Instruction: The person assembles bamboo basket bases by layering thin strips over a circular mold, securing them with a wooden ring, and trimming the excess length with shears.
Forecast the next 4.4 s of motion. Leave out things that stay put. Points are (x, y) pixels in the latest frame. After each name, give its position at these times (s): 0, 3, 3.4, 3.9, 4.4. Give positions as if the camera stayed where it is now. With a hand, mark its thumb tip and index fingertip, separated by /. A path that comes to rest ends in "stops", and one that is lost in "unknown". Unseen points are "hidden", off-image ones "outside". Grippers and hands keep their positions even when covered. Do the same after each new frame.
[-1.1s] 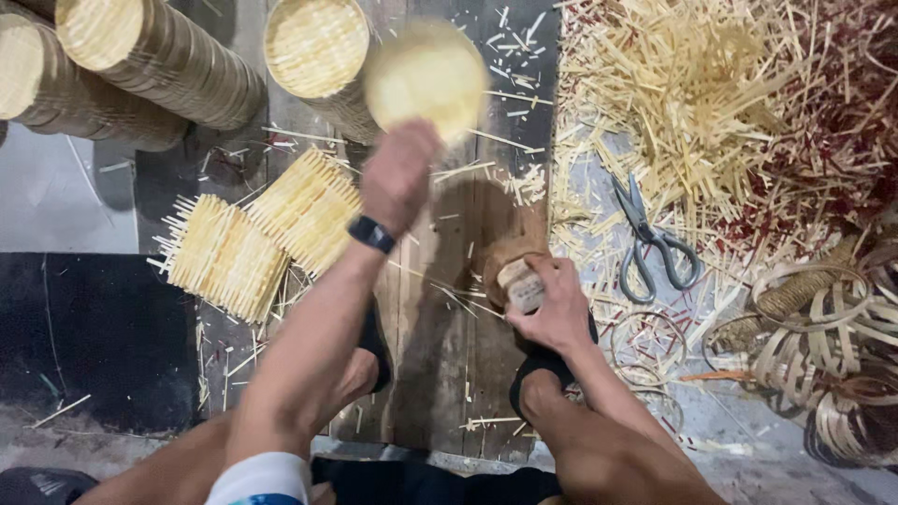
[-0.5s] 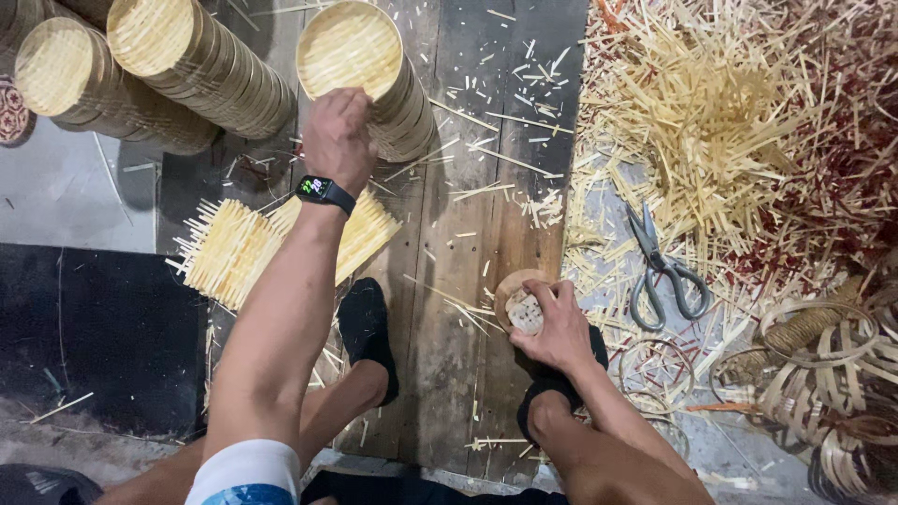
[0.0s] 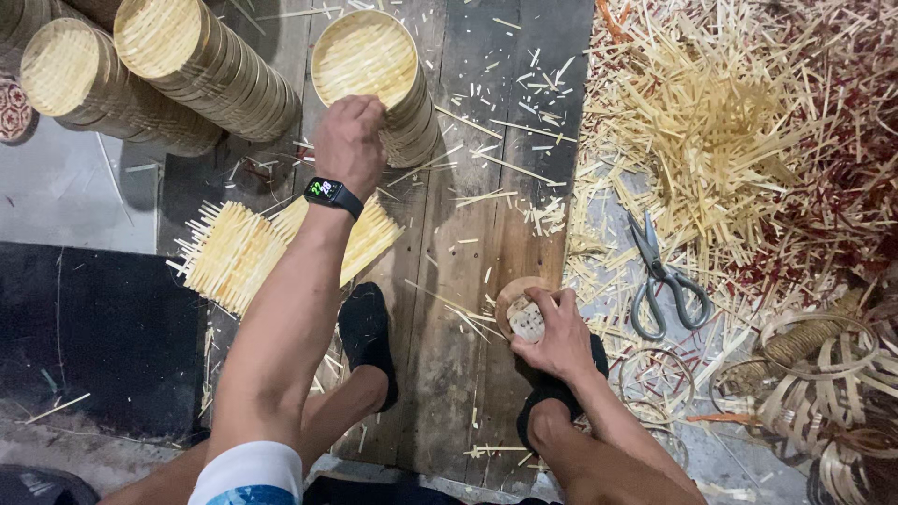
round woven bamboo basket: (365, 62) outside outside stops
tall stack of bamboo baskets: (393, 112) (273, 34) (272, 25) stops
round wooden mold with handle: (528, 311) (527, 311) (527, 311) (516, 291) (503, 284)
left hand: (367, 127)/(380, 109) (366, 93)/(296, 109) (452, 229)/(433, 206) (505, 279)/(500, 277) (491, 274)/(496, 264)
right hand: (517, 340)/(530, 291) (591, 373)/(629, 357) (577, 369)/(615, 323) (523, 320)/(544, 274) (562, 278)/(542, 283)

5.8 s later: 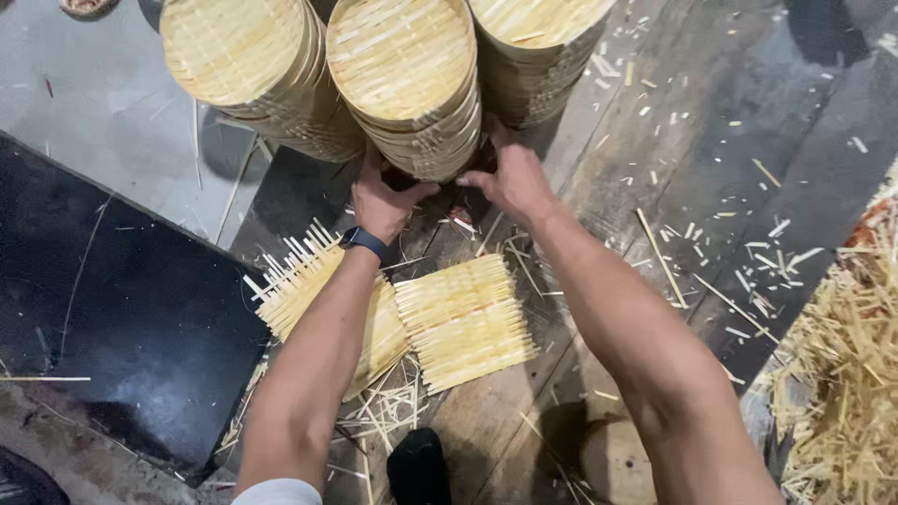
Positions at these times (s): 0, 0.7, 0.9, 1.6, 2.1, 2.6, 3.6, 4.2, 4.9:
tall stack of bamboo baskets: (410, 87) (414, 96) (414, 101) (422, 104) (423, 102) (448, 112) stops
woven bamboo mat: (463, 321) (463, 321) (463, 321) (463, 321) (463, 321) (463, 321) (463, 321) (491, 292) (428, 346)
left hand: (433, 184)/(379, 133) (440, 190)/(389, 139) (443, 190)/(393, 136) (443, 191)/(393, 140) (443, 185)/(389, 135) (434, 189)/(397, 166) (414, 255)/(392, 240) (456, 290)/(450, 286) (361, 271)/(351, 267)
right hand: (464, 182)/(484, 129) (465, 188)/(493, 118) (460, 184)/(495, 109) (457, 186)/(493, 117) (461, 179)/(492, 114) (520, 239)/(539, 188) outside outside outside

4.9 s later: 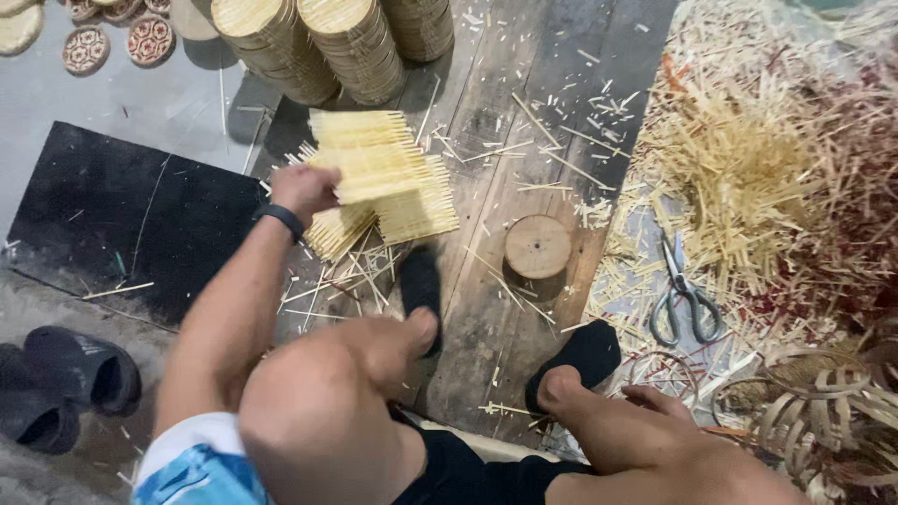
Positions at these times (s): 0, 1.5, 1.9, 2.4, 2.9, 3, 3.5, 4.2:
woven bamboo mat: (368, 157) (525, 262) (522, 264) (555, 254) stops
thin bamboo ring: hidden hidden (651, 399) (626, 402) (696, 289) (695, 290) (595, 346) (584, 245)
left hand: (336, 180)/(330, 180) (490, 262)/(480, 257) (479, 265)/(468, 258) (479, 222)/(463, 206) (658, 314)/(668, 297) (637, 292)/(645, 282) (586, 216)/(590, 266) (537, 203)/(550, 221)
right hand: (636, 433)/(637, 415) (553, 283)/(558, 281) (680, 351)/(685, 352) (615, 410)/(629, 409) (677, 312)/(677, 310) (693, 311)/(727, 299) (572, 299)/(591, 271) (638, 247)/(612, 243)

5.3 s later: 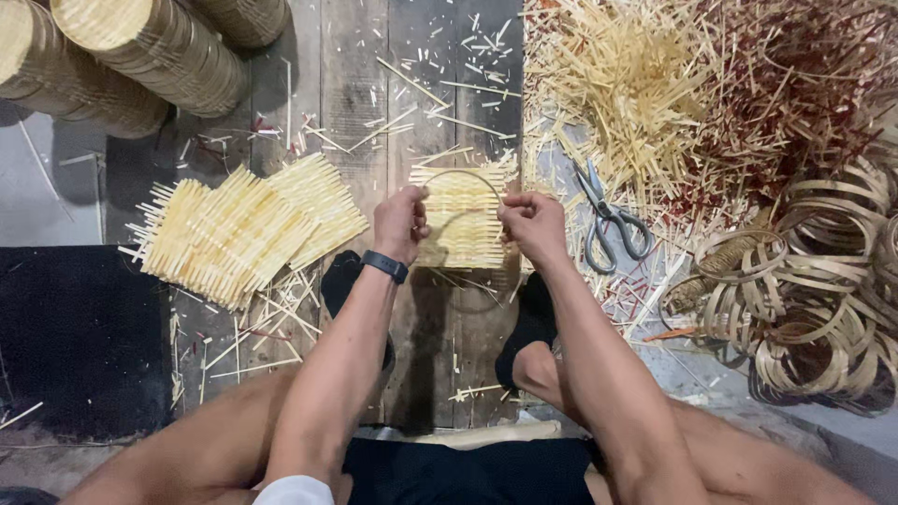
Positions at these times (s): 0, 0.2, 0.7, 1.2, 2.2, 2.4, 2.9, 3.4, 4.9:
left hand: (419, 191)/(420, 194) (416, 213)/(411, 208) (419, 214)/(412, 209) (426, 217)/(415, 214) (428, 208)/(419, 201) (452, 185)/(451, 173) (454, 181)/(455, 180) (456, 187)/(451, 189) (457, 241)/(463, 234)
right hand: (499, 209)/(504, 206) (491, 211)/(496, 202) (490, 208)/(497, 200) (494, 214)/(500, 205) (490, 212)/(495, 220) (449, 248)/(450, 271) (452, 250)/(461, 270) (482, 199)/(492, 215) (606, 240)/(612, 236)

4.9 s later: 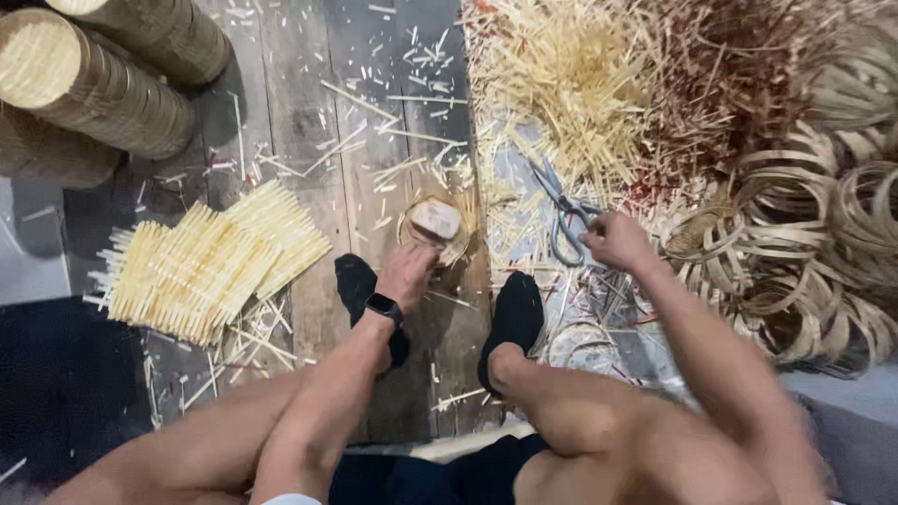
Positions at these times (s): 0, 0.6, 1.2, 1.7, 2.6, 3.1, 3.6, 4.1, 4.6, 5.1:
woven bamboo mat: (438, 231) (443, 212) (435, 224) (444, 218) (453, 223) stops
thin bamboo ring: (436, 231) (439, 213) (431, 224) (444, 222) (453, 227) (450, 226) (451, 231) (449, 227) stops
grey metal shears: (565, 210) (554, 234) (480, 254) (507, 245) (498, 227) stops
left hand: (430, 255)/(433, 247) (448, 246)/(429, 201) (436, 253)/(432, 212) (438, 257)/(454, 219) (464, 250)/(449, 214) (464, 245)/(425, 214) (447, 256)/(442, 219) (457, 257)/(452, 221) (464, 253)/(437, 208) (457, 254)/(461, 218)
right hand: (580, 234)/(587, 230) (556, 261)/(560, 246) (469, 265)/(481, 281) (509, 257)/(533, 239) (514, 241)/(538, 222) (511, 236)/(534, 226) (517, 245)/(538, 225) (525, 239)/(540, 224) (524, 234)/(540, 220) (518, 235)/(540, 221)

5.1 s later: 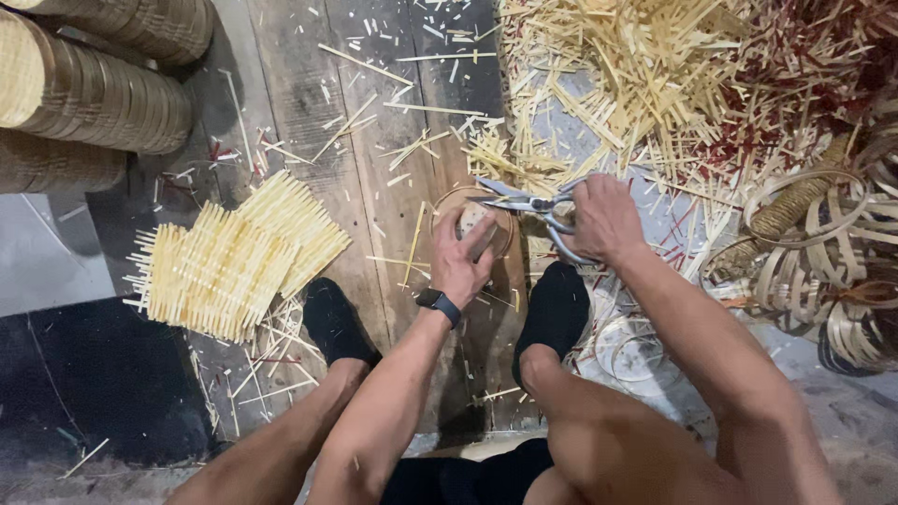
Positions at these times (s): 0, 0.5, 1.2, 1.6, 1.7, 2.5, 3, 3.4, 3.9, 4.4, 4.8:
round wooden mold with handle: (474, 224) (482, 227) (496, 252) (496, 252) (496, 252) (489, 246) (501, 265) (514, 282) (480, 267) (500, 264) (479, 254)
woven bamboo mat: (474, 223) (481, 224) (496, 243) (497, 246) (497, 245) (489, 247) (485, 245) (446, 286) outside hidden hidden
woven bamboo mat: (230, 269) (230, 269) (230, 269) (230, 269) (230, 269) (230, 269) (230, 269) (230, 269) (230, 269) (220, 253) (374, 202)
thin bamboo ring: (474, 224) (481, 227) (496, 243) (497, 244) (497, 244) (489, 247) (485, 243) (446, 286) outside hidden hidden
grey metal shears: (537, 206) (534, 204) (613, 189) stops
left hand: (487, 250)/(490, 212) (477, 260)/(502, 232) (475, 228)/(471, 216) (475, 227)/(460, 218) (474, 227)/(459, 218) (461, 259)/(470, 255) (481, 245)/(479, 236) (432, 249)/(427, 257) (267, 235)/(241, 236) (198, 283)/(190, 290) (322, 227)/(319, 220)
right hand: (561, 223)/(589, 205) (560, 217)/(583, 203) (523, 227)/(526, 216) (519, 222)/(524, 217) (519, 219)/(524, 215) (515, 259)/(524, 264) (494, 263)/(518, 252) (521, 257)/(513, 256) (486, 252)/(486, 232) (519, 246)/(520, 235) (524, 226)/(516, 241)

